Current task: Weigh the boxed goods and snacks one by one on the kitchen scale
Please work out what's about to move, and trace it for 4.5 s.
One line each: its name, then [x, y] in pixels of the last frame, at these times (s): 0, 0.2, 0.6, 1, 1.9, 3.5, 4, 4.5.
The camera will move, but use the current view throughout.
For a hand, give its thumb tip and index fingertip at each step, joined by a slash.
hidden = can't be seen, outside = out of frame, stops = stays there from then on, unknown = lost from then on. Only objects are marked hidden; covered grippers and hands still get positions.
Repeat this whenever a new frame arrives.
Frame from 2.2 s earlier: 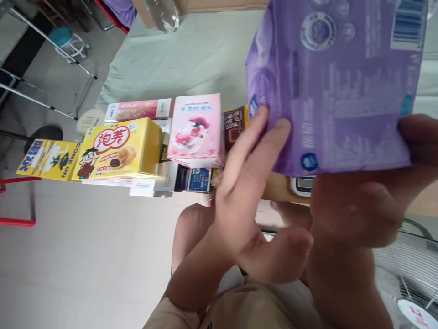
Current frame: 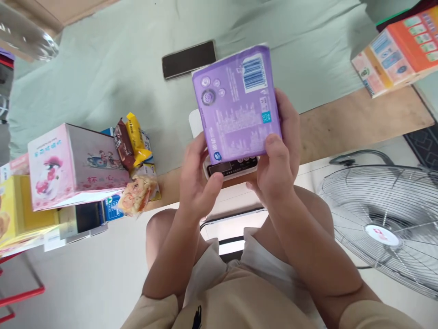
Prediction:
purple soft pack: hidden [263, 101] [410, 73] [407, 113] [410, 106] stops
pink glass cup box: [75, 166] [75, 166] [75, 166] [75, 166] [75, 166] outside [198, 109] [207, 111]

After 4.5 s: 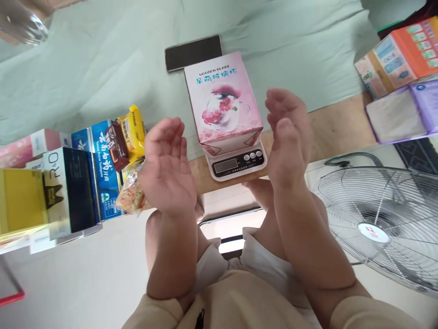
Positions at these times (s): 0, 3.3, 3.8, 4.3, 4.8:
purple soft pack: [405, 111] [397, 109] [392, 112] stops
pink glass cup box: [223, 102] [343, 44] [348, 56] [352, 68] [352, 68]
left hand: [142, 148]/[170, 122] [372, 57]/[363, 38] unknown

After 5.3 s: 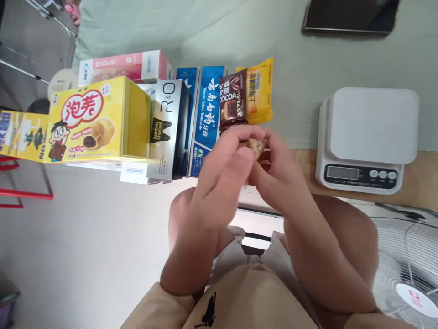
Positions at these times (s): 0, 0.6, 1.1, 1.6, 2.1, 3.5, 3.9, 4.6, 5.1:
clear-wrapped pastry snack: [255, 149] [397, 121] [333, 118] [333, 118] [333, 118] [407, 138] stops
yellow soap packet: [259, 91] [259, 91] [259, 91] [259, 91] [259, 91] [259, 91] [259, 91] [264, 75] [330, 95]
left hand: [248, 144]/[273, 138] [428, 158]/outside [376, 127]/[359, 111] [317, 123]/[311, 91] [331, 136]/[323, 117] [385, 163]/[371, 135] [311, 124]/[285, 97] [295, 125]/[276, 103] [326, 137]/[338, 115]
right hand: [242, 155]/[245, 136] [393, 118]/outside [427, 121]/[420, 108] unknown

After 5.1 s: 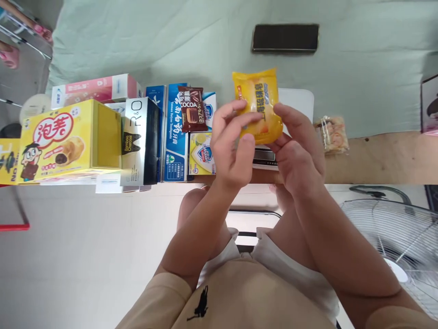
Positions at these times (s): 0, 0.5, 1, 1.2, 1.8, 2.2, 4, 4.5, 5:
yellow soap packet: [258, 105] [298, 118] [295, 116] [297, 117] [293, 117] [300, 108] [406, 114] [388, 123] [385, 170]
left hand: [248, 137]/[261, 120] [300, 140]/[298, 120] [279, 140]/[280, 123] [275, 135]/[273, 122] [279, 137]/[273, 131] [288, 146]/[287, 127] [385, 190]/[358, 138] [399, 208]/[379, 161] [371, 199]/[354, 195]
right hand: [282, 144]/[275, 109] [297, 138]/[294, 117] [313, 133]/[306, 119] [318, 133]/[310, 119] [299, 136]/[303, 118] [296, 138]/[298, 117] [406, 119]/[428, 124] [397, 130]/[422, 139] [401, 146]/[433, 168]

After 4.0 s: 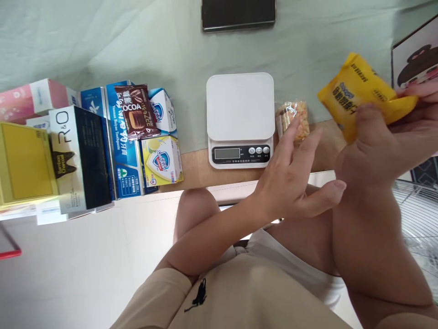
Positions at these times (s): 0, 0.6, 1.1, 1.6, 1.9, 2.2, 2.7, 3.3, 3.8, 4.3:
yellow soap packet: [361, 96] [351, 104] [347, 158] [319, 150] [304, 145] [295, 146] [286, 154] stops
brown cocoa wafer packet: [138, 111] [138, 111] [138, 111] [138, 111] [138, 111] [138, 111] [138, 111] [137, 114] [140, 109] [222, 100]
left hand: [344, 186]/[318, 127] [358, 205]/[340, 151] [332, 195]/[321, 188] [335, 199]/[310, 203] [323, 192]/[320, 185] [320, 193]/[325, 179] [316, 192]/[325, 183] [151, 148]/[148, 134] [140, 156]/[148, 132] [211, 165]/[215, 129]
right hand: [363, 102]/[387, 104] [362, 111]/[387, 119] [363, 131]/[398, 151] unknown

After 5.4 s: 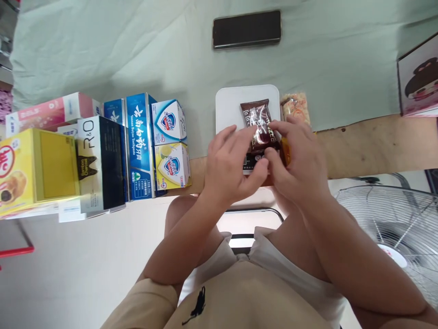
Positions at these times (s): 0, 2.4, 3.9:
brown cocoa wafer packet: [259, 125] [300, 128] [300, 129]
left hand: [263, 160]/[257, 131] [293, 184]/[293, 164] [183, 198]/[178, 159]
right hand: [272, 150]/[267, 129] [310, 133]/[326, 103] [180, 184]/[175, 162]

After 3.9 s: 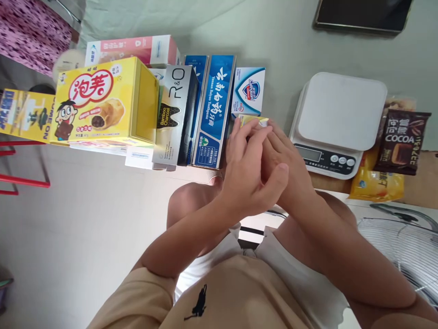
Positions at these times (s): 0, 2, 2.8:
yellow and white soap box: [250, 128] [412, 98] [397, 101]
left hand: [282, 169]/[276, 128] [401, 151]/[395, 107] [376, 147]/[369, 110]
right hand: [244, 158]/[241, 134] [435, 144]/outside unknown

